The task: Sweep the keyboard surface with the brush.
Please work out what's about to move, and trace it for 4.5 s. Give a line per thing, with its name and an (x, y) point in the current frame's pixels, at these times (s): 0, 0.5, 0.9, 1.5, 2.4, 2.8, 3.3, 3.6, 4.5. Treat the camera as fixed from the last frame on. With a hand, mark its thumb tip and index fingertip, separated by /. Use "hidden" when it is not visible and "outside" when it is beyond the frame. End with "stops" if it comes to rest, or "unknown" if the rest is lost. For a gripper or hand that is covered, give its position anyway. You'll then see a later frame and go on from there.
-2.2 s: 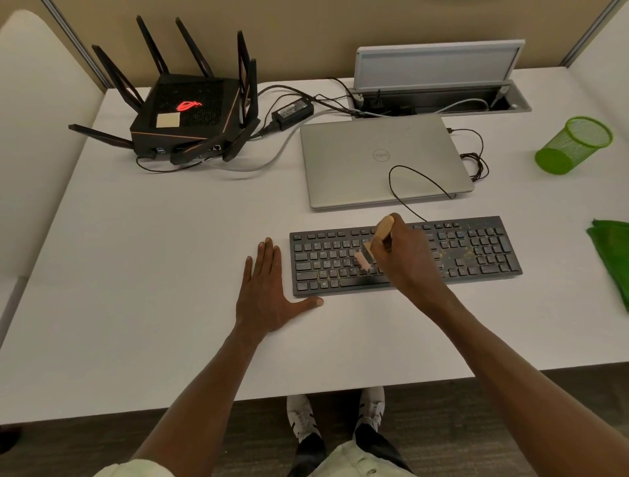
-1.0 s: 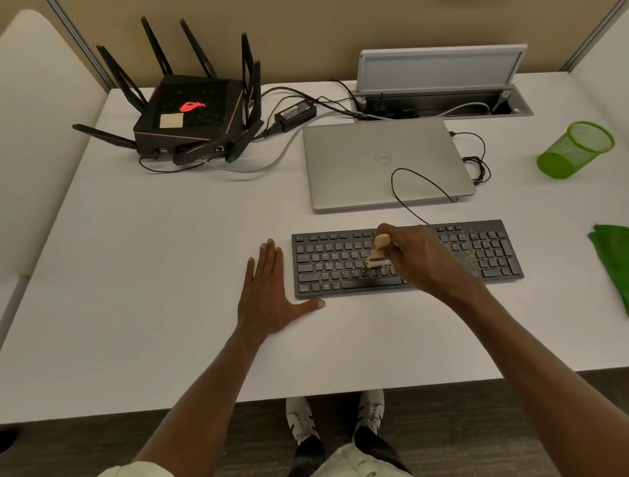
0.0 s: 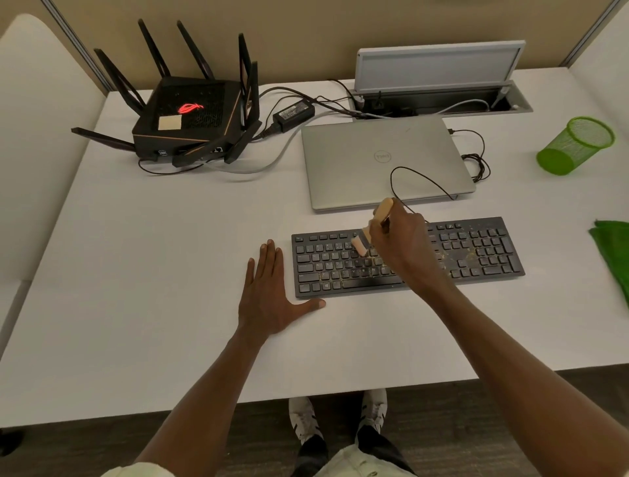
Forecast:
small wooden-handled brush: (371, 228) (373, 244) (361, 249) (325, 239) (346, 242) (333, 240) (342, 244) (332, 246) (322, 254)
right hand: (376, 219)/(379, 221) (376, 230)/(380, 230) (362, 235)/(366, 233) (330, 230)/(329, 230) (348, 235)/(345, 235) (336, 233)/(332, 232) (347, 234)/(340, 239) (340, 238)/(334, 242) (332, 243)/(324, 249)

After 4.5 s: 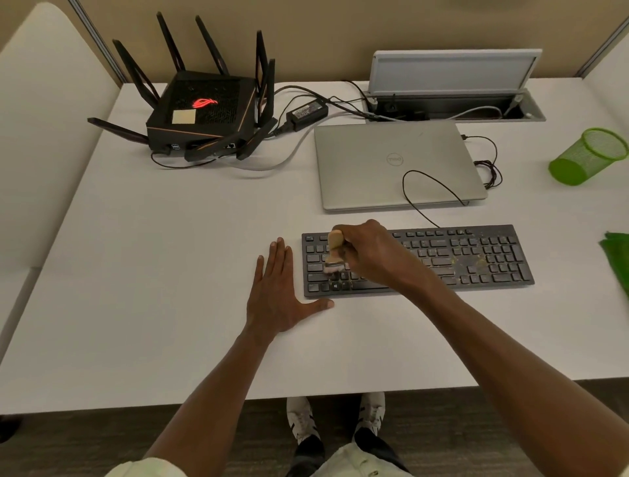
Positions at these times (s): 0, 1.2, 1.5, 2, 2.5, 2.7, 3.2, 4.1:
small wooden-handled brush: (334, 254) (358, 244) (354, 255) (363, 245) (369, 250) (371, 245) (354, 236) (366, 246)
right hand: (344, 244)/(336, 249) (365, 234)/(359, 241) (359, 249)/(352, 252) (372, 237)/(365, 242) (377, 245)/(372, 250) (382, 234)/(375, 242) (361, 230)/(359, 234) (368, 233)/(371, 234)

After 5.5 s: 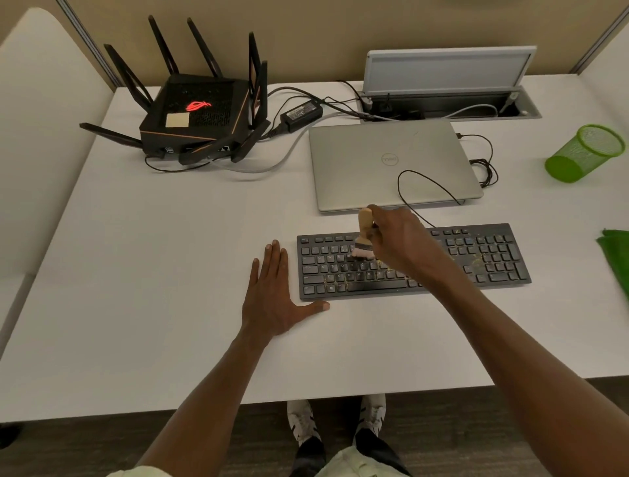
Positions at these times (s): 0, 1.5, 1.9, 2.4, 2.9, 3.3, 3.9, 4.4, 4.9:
small wooden-handled brush: (365, 236) (387, 234) (379, 238) (369, 241) (380, 243) (387, 243) (386, 251) (395, 247) (400, 253)
right hand: (369, 227)/(366, 221) (390, 224)/(392, 225) (385, 226)/(384, 231) (374, 232)/(371, 235) (389, 235)/(385, 241) (395, 235)/(391, 239) (392, 242)/(389, 245) (399, 241)/(401, 247) (403, 244)/(404, 253)

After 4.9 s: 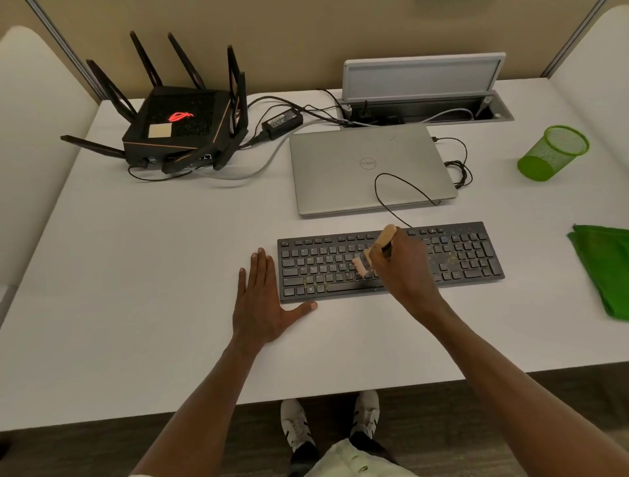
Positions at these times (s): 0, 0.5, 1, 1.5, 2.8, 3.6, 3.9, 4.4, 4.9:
small wooden-handled brush: (374, 253) (364, 250) (356, 260) (373, 256) (377, 233) (374, 245) (391, 235) (390, 235) (379, 244)
right hand: (376, 243)/(377, 253) (368, 242)/(370, 249) (360, 258)/(358, 255) (379, 252)/(376, 253) (381, 227)/(384, 232) (381, 240)/(379, 241) (400, 226)/(398, 230) (396, 225)/(399, 231) (384, 237)/(388, 244)

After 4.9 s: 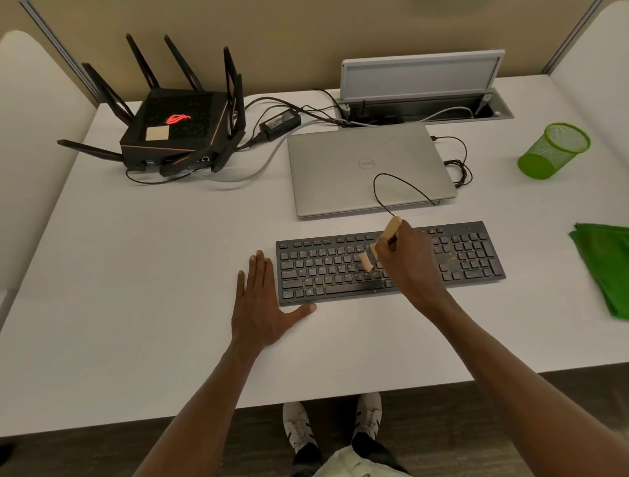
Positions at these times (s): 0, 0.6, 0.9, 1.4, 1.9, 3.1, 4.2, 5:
small wooden-handled brush: (378, 246) (377, 247) (382, 255) (395, 253) (389, 242) (390, 247) (388, 251) (396, 226)
right hand: (383, 239)/(387, 245) (381, 236)/(384, 243) (387, 249)/(386, 249) (403, 244)/(400, 245) (393, 236)/(397, 236) (393, 237)/(397, 241) (396, 243)/(393, 247) (401, 218)/(406, 218)

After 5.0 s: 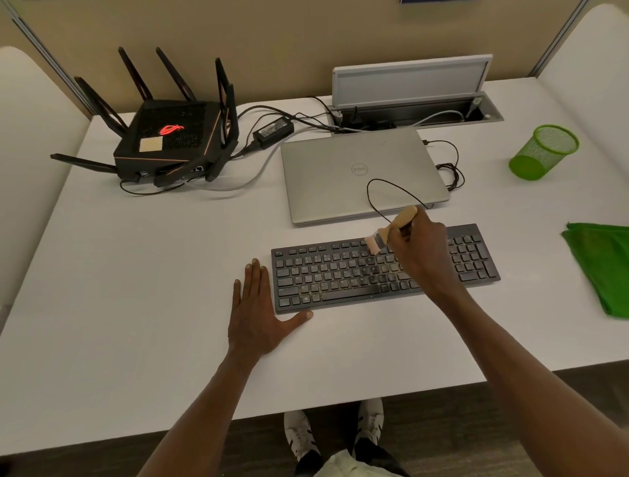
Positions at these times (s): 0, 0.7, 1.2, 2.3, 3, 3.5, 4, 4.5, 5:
small wooden-handled brush: (389, 231) (388, 242) (377, 251) (394, 248) (389, 253) (386, 260) (393, 265) (406, 252) (401, 246)
right hand: (394, 223)/(399, 223) (393, 234)/(397, 235) (384, 242)/(384, 246) (403, 238)/(405, 244) (397, 245)/(398, 248) (391, 252)/(393, 255) (397, 258)/(396, 258) (415, 245)/(414, 245) (405, 237)/(410, 239)

